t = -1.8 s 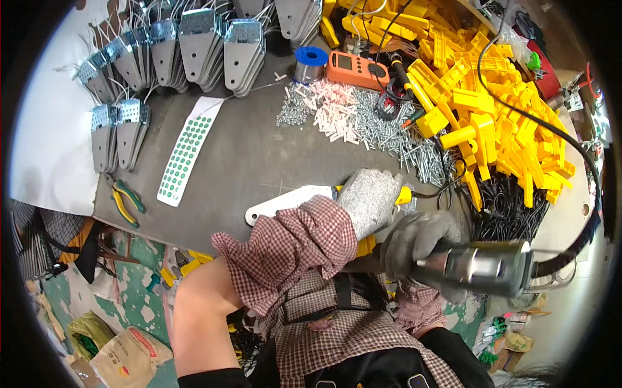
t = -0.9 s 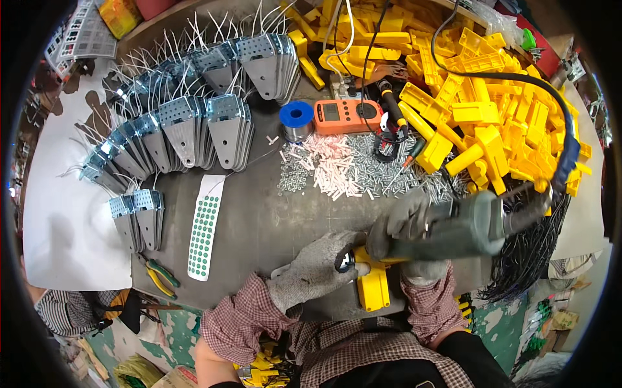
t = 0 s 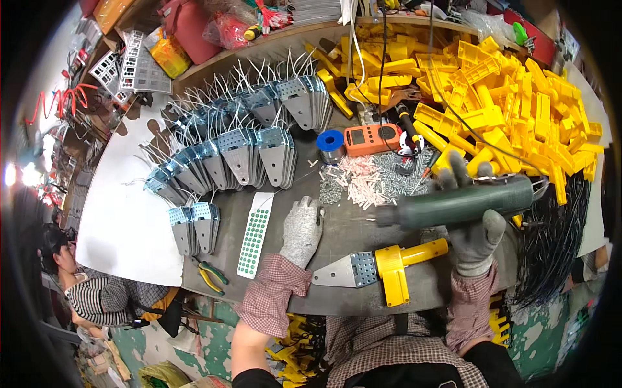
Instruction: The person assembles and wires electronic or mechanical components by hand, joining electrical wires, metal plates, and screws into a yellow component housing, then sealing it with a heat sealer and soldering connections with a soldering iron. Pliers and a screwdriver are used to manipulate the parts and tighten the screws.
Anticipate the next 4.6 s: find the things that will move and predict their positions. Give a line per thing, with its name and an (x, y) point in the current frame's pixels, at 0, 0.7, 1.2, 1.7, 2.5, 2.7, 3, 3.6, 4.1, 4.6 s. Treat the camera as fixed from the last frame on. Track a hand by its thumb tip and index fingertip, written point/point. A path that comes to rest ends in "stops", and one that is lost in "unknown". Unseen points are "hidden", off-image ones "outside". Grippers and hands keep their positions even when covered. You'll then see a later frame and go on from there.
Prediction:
dark green electric screwdriver: (455, 206) (471, 230) (465, 231) (465, 232) (466, 226) (478, 239) (476, 239) (477, 247) (479, 259) (472, 260)
assembled yellow tool with metal plate and cord: (391, 266) (392, 257) (383, 257) (382, 253) (380, 255) (385, 261) (385, 261) (385, 261) (383, 268) (386, 266)
left hand: (322, 212)/(316, 207) (354, 268)/(348, 261) (364, 275)/(354, 267) (365, 268)/(361, 262) (357, 255)/(353, 249) (355, 241)/(347, 232) (309, 210)/(308, 202) (324, 225)/(321, 217) (361, 295)/(353, 282) (370, 289)/(360, 280)
right hand: (501, 217)/(480, 163) (499, 211)/(489, 202) (496, 213)/(485, 206) (496, 214)/(486, 204) (502, 211)/(489, 192) (515, 230)/(504, 208) (512, 228)/(500, 207) (510, 237)/(498, 217) (518, 253)/(507, 233) (508, 253)/(499, 240)

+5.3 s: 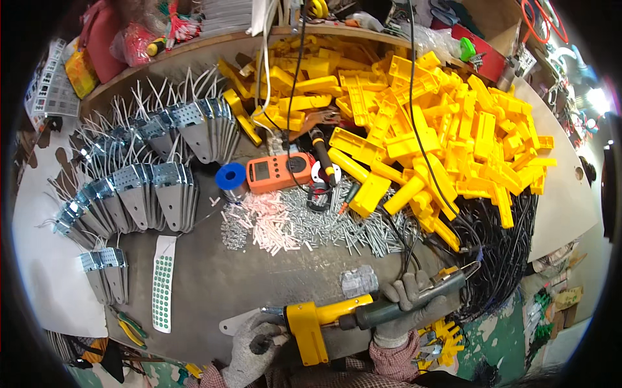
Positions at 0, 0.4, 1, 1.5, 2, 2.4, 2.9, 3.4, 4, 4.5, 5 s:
dark green electric screwdriver: (408, 302) (425, 254) hidden hidden hidden hidden hidden hidden (438, 273) stops
assembled yellow tool with metal plate and cord: (304, 321) (304, 323) (293, 350) (281, 332) (255, 309) (255, 309) (255, 309) (255, 309) (255, 309) (253, 305) (253, 290)
white sheet of green stickers: (163, 284) (163, 284) (163, 284) (163, 284) (163, 284) (166, 258) (175, 294) (178, 285) (189, 258) (178, 284) (178, 284)
yellow T-shaped housing half: (371, 192) (371, 192) (371, 192) (370, 212) (369, 219) stops
left hand: (287, 340)/(281, 333) (286, 336)/(270, 301) (277, 359)/(265, 334) (264, 341)/(250, 320) (192, 292)/(186, 281) (174, 260)/(153, 237) (178, 287)/(169, 271) (177, 273)/(176, 264) (189, 263)/(186, 255) (259, 357)/(248, 331) (286, 279)/(268, 265)
right hand: (448, 297)/(424, 289) (427, 274)/(440, 245) (390, 223)/(391, 203) (376, 233)/(361, 224) (298, 151)/(299, 150) (298, 157)/(300, 152) (295, 163)/(293, 161) (239, 219)/(218, 206) (199, 259)/(197, 250) (257, 286)/(254, 278) (295, 165)/(294, 156)

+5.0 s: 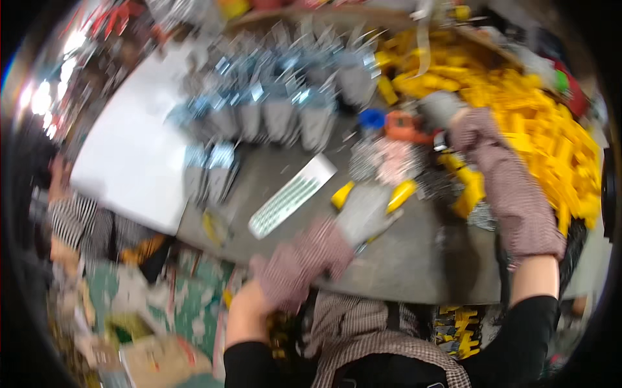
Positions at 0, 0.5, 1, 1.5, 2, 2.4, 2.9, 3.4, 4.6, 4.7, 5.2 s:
assembled yellow tool with metal plate and cord: (371, 211) (250, 293) hidden hidden hidden hidden hidden hidden hidden hidden hidden
gray metal plate with white wires: (353, 78) (353, 78) (353, 78) (355, 66) (373, 258) (371, 256) (378, 256) (363, 261) (387, 256) (387, 256) hidden
yellow T-shaped housing half: (472, 187) (472, 187) (472, 187) (472, 187) (472, 187) (472, 187) (472, 187) (475, 181) (431, 258) (426, 261) (421, 271)
small black plastic spacer: hidden hidden hidden hidden hidden hidden (436, 267) (409, 275) (404, 257) (404, 257) hidden
left hand: (399, 213)/(386, 197) (262, 312)/(264, 301) (270, 350)/(279, 343) (345, 54)/(358, 42) (405, 271)/(422, 251) (416, 274)/(430, 257) (427, 265)/(428, 247) (401, 283)/(412, 252) (432, 210)/(440, 205) (447, 218)/(460, 205) (442, 260)/(456, 260)
right hand: (427, 126)/(426, 119) (348, 332)/(328, 323) (407, 306)/(365, 314) (454, 300)/(440, 290) (477, 166)/(469, 153) (472, 152)/(466, 146) (430, 276)/(438, 264) (467, 180)/(465, 161) (451, 286)/(455, 274) (439, 291)/(442, 280) (440, 293)/(438, 279)

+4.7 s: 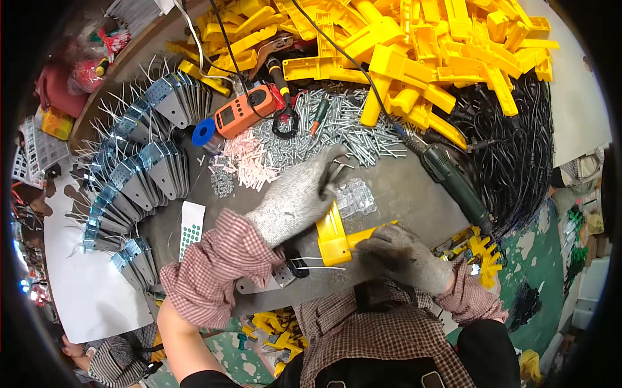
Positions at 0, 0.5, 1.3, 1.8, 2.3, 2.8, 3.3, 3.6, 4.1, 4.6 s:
dark green electric screwdriver: (453, 182) (453, 182) (453, 182) (453, 182) (453, 182) (453, 182) (452, 171) (493, 135) (407, 184) (403, 183)
gray metal plate with white wires: (269, 280) hidden hidden hidden (269, 276) (271, 275) (275, 273) stops
yellow T-shaped housing half: (335, 242) (338, 254) (335, 255) (345, 239) (321, 242) (317, 242) (325, 241) (322, 241) (314, 244) (317, 242)
left hand: (330, 186)/(338, 161) (356, 230)/(377, 216) (350, 244)/(364, 228) (316, 270)/(293, 205) (309, 274)/(284, 245) (318, 276)/(289, 244) (326, 271)/(299, 242) (324, 272)/(302, 242) (319, 272)/(295, 240) (242, 206)/(234, 194)
right hand: (372, 263)/(365, 253) (376, 263)/(363, 253) (369, 259)/(358, 252) (373, 256)/(359, 240) (340, 254)/(323, 226) (332, 252)/(318, 221) (459, 193)/(468, 164) (495, 154)/(477, 125) (449, 158)/(428, 147) (443, 160)/(420, 132)

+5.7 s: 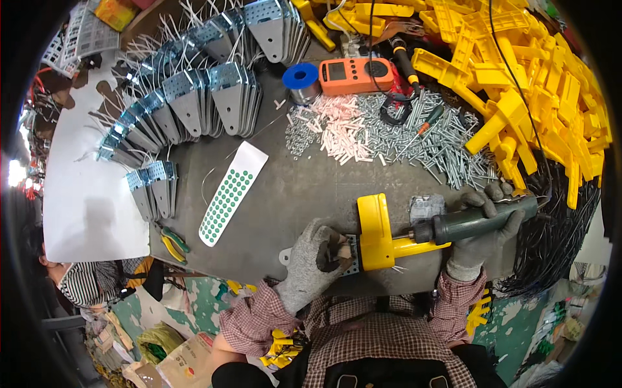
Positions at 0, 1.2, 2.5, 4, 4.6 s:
dark green electric screwdriver: (476, 221) (480, 222) (479, 241) (506, 223) (506, 223)
yellow T-shaped housing half: (376, 242) (378, 244) (374, 245) (389, 256) (389, 256)
left hand: (346, 256)/(338, 241) (352, 255)/(353, 241) (355, 281)/(349, 267) (355, 210)/(360, 194) (348, 166)/(351, 150)
right hand: (522, 214)/(508, 191) (524, 220)/(511, 190) (522, 239)/(509, 222) (448, 252)/(449, 225) (568, 223)/(574, 227)

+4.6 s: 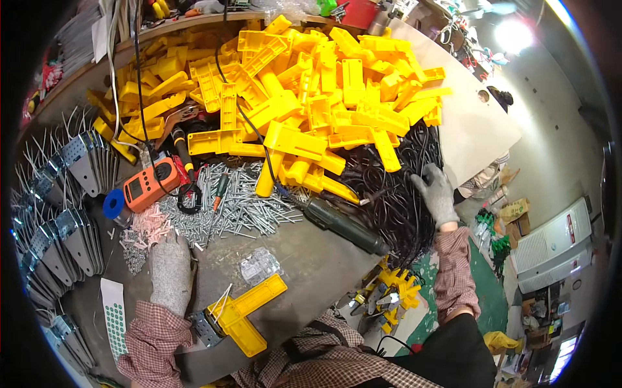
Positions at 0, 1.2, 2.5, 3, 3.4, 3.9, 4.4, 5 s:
yellow T-shaped housing half: (232, 315) (233, 315) (230, 328) stops
bundled black power cord: hidden (490, 171) (260, 210) stops
left hand: (185, 261)/(180, 247) (203, 317)/(197, 303) (196, 284)/(197, 275) (206, 292)/(203, 279) (198, 288)/(197, 278) (205, 291)/(201, 280) (203, 291)/(198, 278) (213, 293)/(206, 274)
right hand: (416, 176)/(426, 173) (528, 173)/(515, 163) (217, 274)/(219, 271) (229, 287)/(220, 277) (220, 284)/(211, 274) (222, 286)/(212, 277) (229, 290)/(206, 274) (227, 284)/(199, 264)

